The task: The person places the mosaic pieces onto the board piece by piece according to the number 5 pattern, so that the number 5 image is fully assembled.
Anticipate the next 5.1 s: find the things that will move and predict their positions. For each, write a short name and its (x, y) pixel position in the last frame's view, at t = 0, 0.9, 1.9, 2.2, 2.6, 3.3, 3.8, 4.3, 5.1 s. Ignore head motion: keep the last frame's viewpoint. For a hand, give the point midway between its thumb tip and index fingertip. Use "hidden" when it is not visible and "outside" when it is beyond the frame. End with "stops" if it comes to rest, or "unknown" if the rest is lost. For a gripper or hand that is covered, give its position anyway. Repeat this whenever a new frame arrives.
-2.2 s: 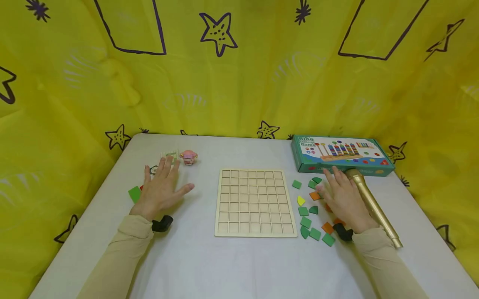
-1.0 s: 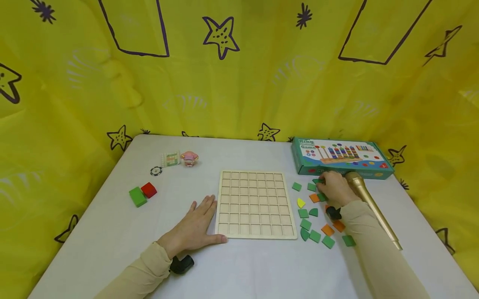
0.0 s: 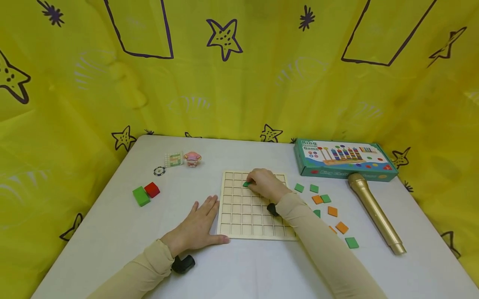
orange square tile: (317, 199) hidden (317, 198) (291, 184) (249, 191) stops
orange square tile: (332, 211) (332, 211) (332, 211) (332, 211) (332, 211) (332, 211) (332, 211) (332, 210) (250, 197)
right hand: (250, 184) (279, 182) (319, 199) (292, 188) (251, 192) (255, 195) (330, 202) (336, 212) (254, 200)

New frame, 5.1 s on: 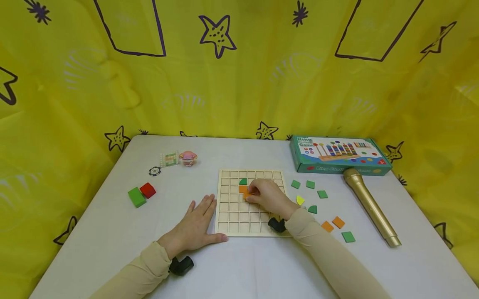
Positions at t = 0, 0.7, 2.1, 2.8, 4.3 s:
green square tile: (296, 184) (296, 184) (291, 178) (251, 182) (252, 182)
green square tile: (311, 184) (311, 184) (311, 184) (311, 184) (303, 177)
right hand: (251, 198) (247, 201) (295, 181) (256, 183) (308, 179)

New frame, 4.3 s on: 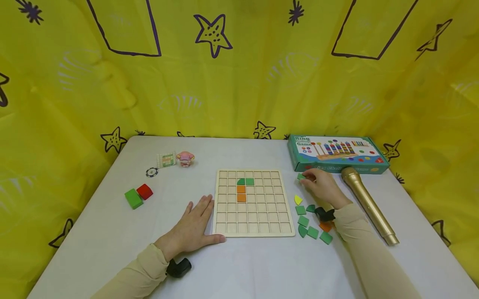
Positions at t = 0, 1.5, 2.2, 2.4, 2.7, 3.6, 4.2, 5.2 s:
green square tile: (301, 177) (259, 181) stops
green square tile: (320, 193) (320, 193) (299, 180) (274, 179) (267, 182) stops
orange square tile: (326, 226) (326, 226) (326, 226) (326, 226) (326, 226) (326, 226) (324, 222) (251, 195)
right hand: (305, 179) (315, 186) (303, 182) (280, 181) (271, 183) (334, 218) (327, 225) (253, 196)

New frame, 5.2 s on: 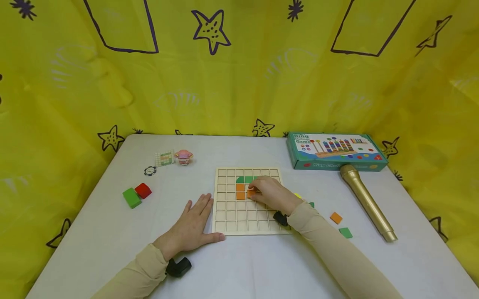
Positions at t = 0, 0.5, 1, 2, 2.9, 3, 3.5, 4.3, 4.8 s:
orange square tile: (336, 218) (336, 218) (335, 216) (313, 199) (260, 195) stops
right hand: (253, 195) (261, 197) (337, 216) (317, 201) (262, 197) (262, 198) (277, 191) (304, 197) (301, 195)

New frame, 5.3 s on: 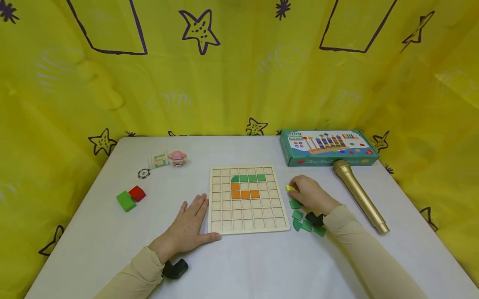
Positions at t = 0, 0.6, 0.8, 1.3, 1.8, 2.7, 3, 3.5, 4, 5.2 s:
yellow quarter-circle tile: (290, 189) (265, 193) stops
green square tile: (295, 203) (295, 203) (295, 203) (295, 203) (295, 203) (265, 202) stops
green square tile: (298, 214) (298, 214) (298, 214) (298, 214) (298, 214) (298, 214) (298, 214) (297, 214) (293, 206) (268, 212)
right hand: (292, 190) (265, 194) (266, 194) (296, 199) (298, 204) (274, 204) (296, 209) (302, 215) (295, 209) (275, 214)

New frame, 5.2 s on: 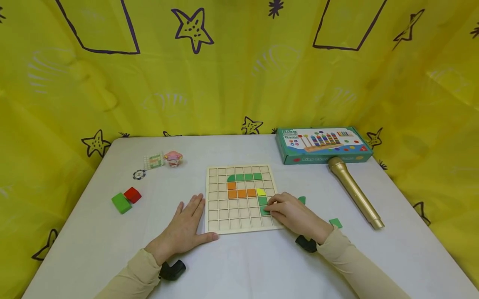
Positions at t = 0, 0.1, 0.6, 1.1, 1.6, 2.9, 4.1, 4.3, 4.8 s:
green quarter-circle tile: (302, 200) (302, 200) (305, 200) (304, 203) (271, 217) (266, 220) stops
green square tile: (303, 223) (303, 223) (303, 223) (303, 223) hidden (304, 220) (255, 222) stops
right hand: (271, 212) (274, 210) (305, 203) (307, 206) (275, 220) (305, 222) (260, 227) (266, 222) (314, 225)

